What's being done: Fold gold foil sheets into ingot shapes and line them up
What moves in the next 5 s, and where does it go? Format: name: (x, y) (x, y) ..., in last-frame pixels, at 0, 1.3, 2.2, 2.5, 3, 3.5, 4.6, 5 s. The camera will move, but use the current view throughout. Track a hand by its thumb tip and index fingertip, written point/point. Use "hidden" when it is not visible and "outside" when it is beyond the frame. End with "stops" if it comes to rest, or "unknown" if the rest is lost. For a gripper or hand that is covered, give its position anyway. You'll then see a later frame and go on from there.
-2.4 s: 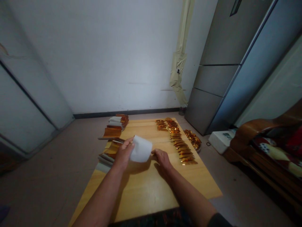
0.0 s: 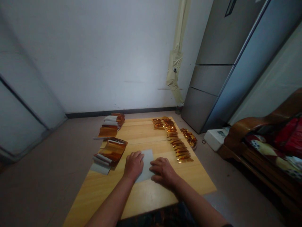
gold foil sheet with white back: (146, 165) (143, 159) (143, 157) stops
left hand: (141, 161)/(145, 156) (135, 159)/(140, 150) (135, 159)/(141, 154) (136, 159)/(141, 153) (137, 158)/(142, 154) (136, 159)/(141, 156) (140, 160)/(140, 156) (139, 161)/(140, 155)
right hand: (151, 178)/(150, 174) (150, 154)/(148, 157) (149, 151)/(150, 152) (149, 151)/(150, 153) (149, 151)/(150, 152) (148, 151)/(151, 151) (149, 153)/(150, 154) (153, 155)/(151, 153)

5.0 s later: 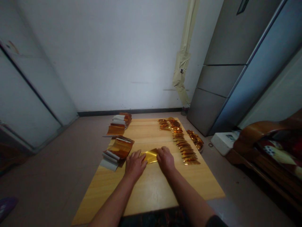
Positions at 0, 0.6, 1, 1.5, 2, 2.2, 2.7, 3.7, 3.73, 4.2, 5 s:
left hand: (145, 160)/(146, 154) (144, 162)/(146, 154) (143, 162)/(145, 154) (143, 162)/(145, 154) (145, 161)/(147, 154) (146, 161)/(147, 154) (143, 163)/(146, 153) (146, 160)/(147, 153) (146, 160)/(147, 153) (145, 159)/(144, 149) (145, 167)/(150, 163)
right hand: (159, 155)/(156, 153) (151, 162)/(151, 161) (151, 162)/(152, 160) (164, 160)/(162, 159) (156, 160)/(152, 158) (155, 161)/(152, 160) (149, 162)/(151, 159) (160, 154)/(158, 145) (159, 155)/(158, 145) (160, 157)/(157, 155) (164, 171)/(160, 167)

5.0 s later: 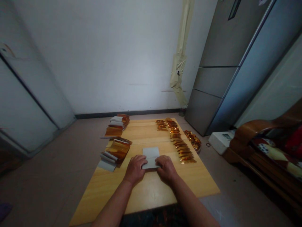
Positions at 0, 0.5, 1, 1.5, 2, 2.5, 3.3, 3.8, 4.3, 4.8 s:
gold foil sheet with white back: (151, 158) (151, 158) (149, 154) (147, 150) (147, 150) (150, 154) stops
left hand: (142, 168)/(148, 163) (143, 165)/(148, 160) (143, 156)/(141, 145) (143, 154)/(141, 142) (143, 159)/(146, 152) (147, 161)/(148, 157) (146, 158)/(148, 157) (143, 153)/(145, 150) stops
right hand: (162, 170)/(157, 167) (162, 166)/(156, 160) (159, 155)/(159, 152) (153, 157)/(148, 149) (152, 158)/(151, 158) (155, 159)/(152, 158) (155, 156)/(155, 161) (155, 151)/(155, 153) (155, 150)/(156, 150) (155, 150)/(156, 150)

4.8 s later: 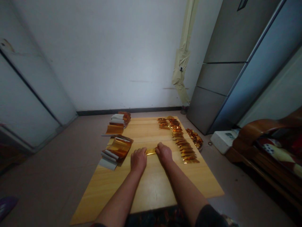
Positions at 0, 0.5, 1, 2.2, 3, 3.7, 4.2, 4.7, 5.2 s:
left hand: (144, 152)/(146, 150) (145, 154)/(146, 154) (146, 152)/(146, 154) (145, 154)/(147, 153) (144, 154)/(146, 152) (142, 154)/(146, 152) (143, 155)/(144, 150) (143, 156)/(146, 156) (146, 160)/(149, 150)
right hand: (157, 149)/(158, 149) (157, 149)/(157, 150) (157, 149)/(155, 149) (161, 153)/(158, 150) (152, 154)/(149, 152) (154, 154)/(152, 151) (157, 153)/(153, 148) (158, 154)/(155, 154) (156, 156)/(155, 157)

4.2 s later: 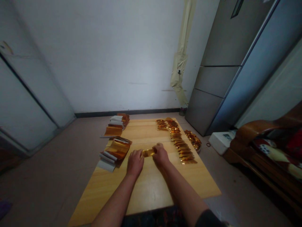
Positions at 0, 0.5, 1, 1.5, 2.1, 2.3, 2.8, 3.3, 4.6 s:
left hand: (142, 156)/(143, 151) (142, 158)/(144, 157) (144, 161)/(148, 152) (148, 160)/(148, 156) (147, 158)/(148, 157) (147, 158)/(148, 158) (145, 156)/(146, 158) (145, 153)/(144, 156) (148, 154)/(149, 156)
right hand: (156, 155)/(152, 150) (157, 155)/(153, 155) (155, 157)/(153, 158) (156, 158)/(155, 161) (156, 156)/(155, 157) (155, 157)/(154, 157) (156, 151)/(156, 154) (156, 151)/(157, 151) (156, 151)/(154, 151)

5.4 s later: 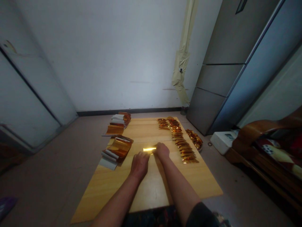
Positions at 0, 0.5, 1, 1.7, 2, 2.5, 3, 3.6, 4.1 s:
left hand: (148, 157)/(150, 158) (148, 158)/(150, 157) (147, 158)/(150, 157) (147, 158)/(150, 156) (146, 160)/(149, 156) (142, 159)/(144, 156) (145, 154)/(143, 148) (143, 157)/(145, 156) (144, 160)/(148, 154)
right hand: (155, 151)/(157, 147) (159, 149)/(156, 148) (155, 152)/(154, 150) (158, 150)/(154, 149) (152, 153)/(149, 153) (153, 153)/(149, 153) (160, 152)/(159, 145) (161, 151)/(159, 143) (162, 157)/(157, 153)

